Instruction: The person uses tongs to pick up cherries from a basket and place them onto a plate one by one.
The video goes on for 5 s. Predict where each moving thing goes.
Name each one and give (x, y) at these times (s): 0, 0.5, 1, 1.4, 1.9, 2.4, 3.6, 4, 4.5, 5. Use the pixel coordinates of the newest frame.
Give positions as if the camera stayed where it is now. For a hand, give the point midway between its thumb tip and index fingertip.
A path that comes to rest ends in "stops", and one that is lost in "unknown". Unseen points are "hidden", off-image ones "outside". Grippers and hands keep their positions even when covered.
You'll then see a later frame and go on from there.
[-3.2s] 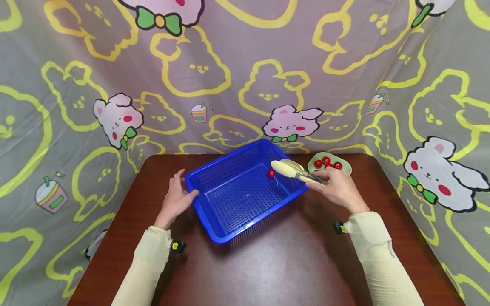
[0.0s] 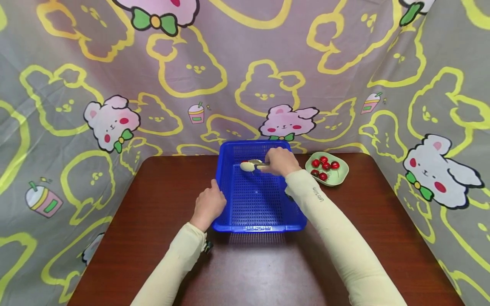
metal tongs with cream tips: (258, 165) (261, 162) (268, 161) (276, 162) (300, 159) (326, 158) (346, 170) (345, 172) stops
red cherry: (246, 162) (246, 159) (247, 155) (252, 152) hidden hidden (334, 158) (330, 159) hidden hidden
right hand: (263, 168) (269, 164) (277, 166) (284, 168) (309, 166) (335, 165) (354, 176) (353, 179) stops

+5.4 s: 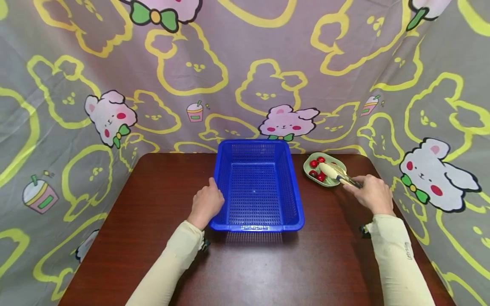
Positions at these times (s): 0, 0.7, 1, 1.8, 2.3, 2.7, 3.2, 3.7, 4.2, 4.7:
metal tongs with cream tips: (340, 175) (333, 171) (329, 173) (333, 178) (338, 190) (339, 202) (336, 209) (336, 210) (337, 214) (336, 215)
right hand: (349, 183) (342, 179) (341, 181) (344, 184) (348, 197) (347, 206) (344, 213) (345, 216) (345, 220) (346, 223)

